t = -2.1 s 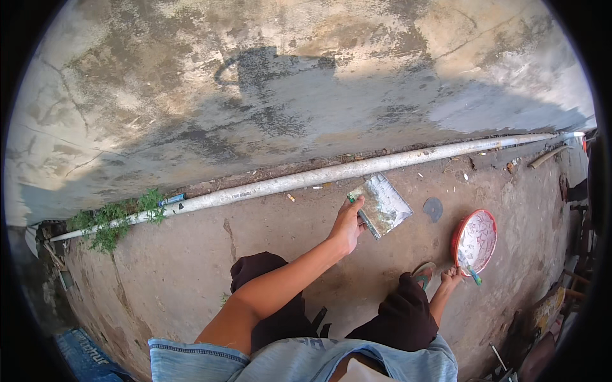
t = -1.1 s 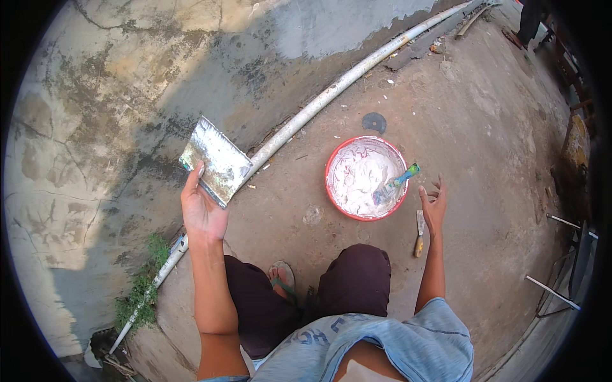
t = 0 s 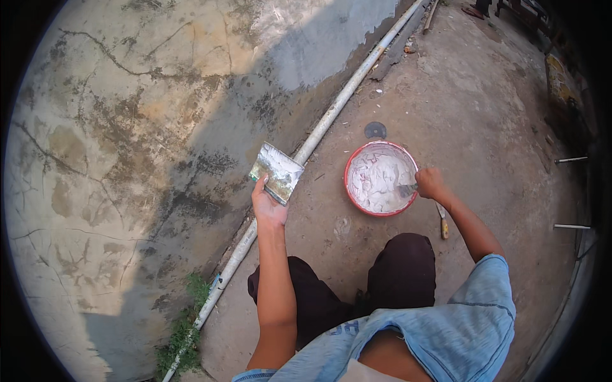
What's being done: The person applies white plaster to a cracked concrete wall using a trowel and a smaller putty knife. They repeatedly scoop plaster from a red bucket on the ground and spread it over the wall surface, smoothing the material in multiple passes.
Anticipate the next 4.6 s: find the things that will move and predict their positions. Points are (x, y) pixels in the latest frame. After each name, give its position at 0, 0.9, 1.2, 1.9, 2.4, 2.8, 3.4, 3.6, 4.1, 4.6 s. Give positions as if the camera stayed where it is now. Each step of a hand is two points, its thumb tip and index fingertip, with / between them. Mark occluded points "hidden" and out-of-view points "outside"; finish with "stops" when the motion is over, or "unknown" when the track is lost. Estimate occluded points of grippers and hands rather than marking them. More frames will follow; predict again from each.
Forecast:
wide metal plastering trowel: (276, 173) (279, 170) (279, 171) (282, 170) (285, 168) (295, 165) (305, 167) stops
putty knife with blue-green handle: (410, 189) (384, 184) (378, 186) (377, 178) (396, 113) hidden hidden hidden hidden hidden
left hand: (264, 172)/(269, 162) (265, 170)/(272, 160) (265, 173)/(271, 162) (268, 173)/(273, 160) (266, 175)/(272, 164) (281, 168)/(289, 159) (292, 171)/(299, 163) stops
right hand: (420, 184)/(420, 182) (386, 190)/(392, 186) (380, 187)/(388, 190) (381, 182)/(385, 180) (404, 124)/(396, 120) unknown

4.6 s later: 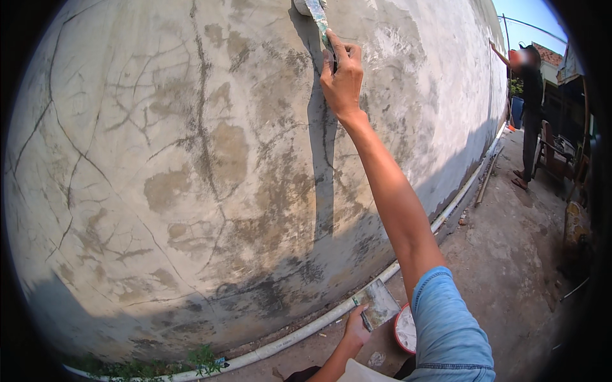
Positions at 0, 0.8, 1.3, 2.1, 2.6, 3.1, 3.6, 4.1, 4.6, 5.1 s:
wide metal plastering trowel: (377, 305) (344, 283) (349, 266) (359, 278) (350, 277) (382, 268) (397, 233) (379, 58) (353, 6) (321, 13)
putty knife with blue-green handle: (322, 27) (386, 72) (381, 257) (403, 270) (428, 324) (447, 341) stops
left hand: (366, 305)/(372, 300) (328, 282)/(329, 276) (330, 258)/(337, 259) (345, 272)/(349, 272) (337, 274)/(343, 273) (378, 275)/(369, 270) (345, 266)/(345, 254) (200, 151)/(187, 126) (212, 155)/(206, 135) (211, 154)/(205, 135)
right hand: (328, 53)/(330, 31) (393, 76)/(374, 67) (400, 268)/(395, 255) (421, 275)/(404, 276) (438, 332)/(436, 331) (397, 309)/(393, 290) (407, 240)/(400, 235) (395, 60)/(387, 64) (369, 14)/(365, 5) (350, 16)/(339, 5)

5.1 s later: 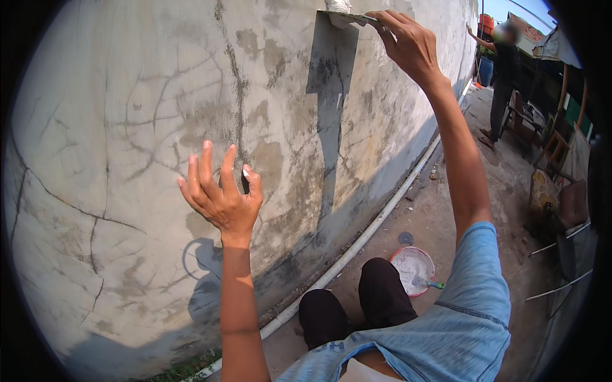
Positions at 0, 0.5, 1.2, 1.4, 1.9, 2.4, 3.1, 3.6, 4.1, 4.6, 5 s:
wide metal plastering trowel: (348, 16) (342, 27) (324, 186) (400, 171) (414, 106) (412, 25) (412, 30) (381, 36) (418, 12) (425, 35) (394, 74)
left hand: (242, 167)/(235, 150) (239, 167)/(232, 149) (221, 174)/(209, 154) (223, 174)/(204, 154) (221, 171)/(203, 153) (224, 173)/(210, 155) (214, 174)/(198, 158) (217, 175)/(203, 158) (222, 175)/(209, 158) (223, 172)/(209, 156) (211, 175)/(199, 156)
right hand: (377, 24)/(369, 12) (346, 29)/(354, 23) (339, 180)/(327, 179) (410, 170)/(400, 166) (422, 108)/(420, 103) (411, 39)/(412, 25) (417, 39)/(416, 28) (381, 48)/(382, 34) (422, 22)/(420, 10) (421, 47)/(423, 33) (403, 86)/(401, 68)

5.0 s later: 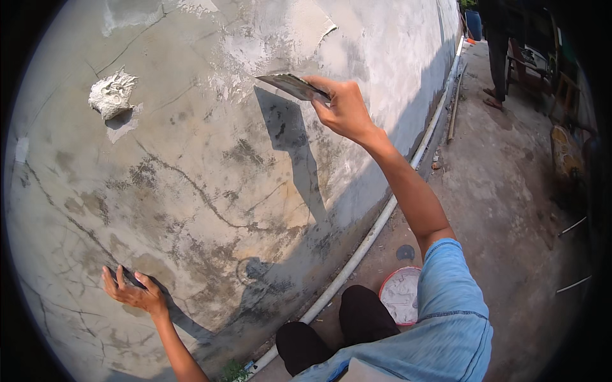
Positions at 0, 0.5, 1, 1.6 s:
wide metal plastering trowel: (294, 87) (323, 19) (329, 46) (333, 46)
right hand: (316, 96)/(299, 74) (336, 33)/(325, 15) (336, 66)/(331, 48) (346, 56)/(341, 37)

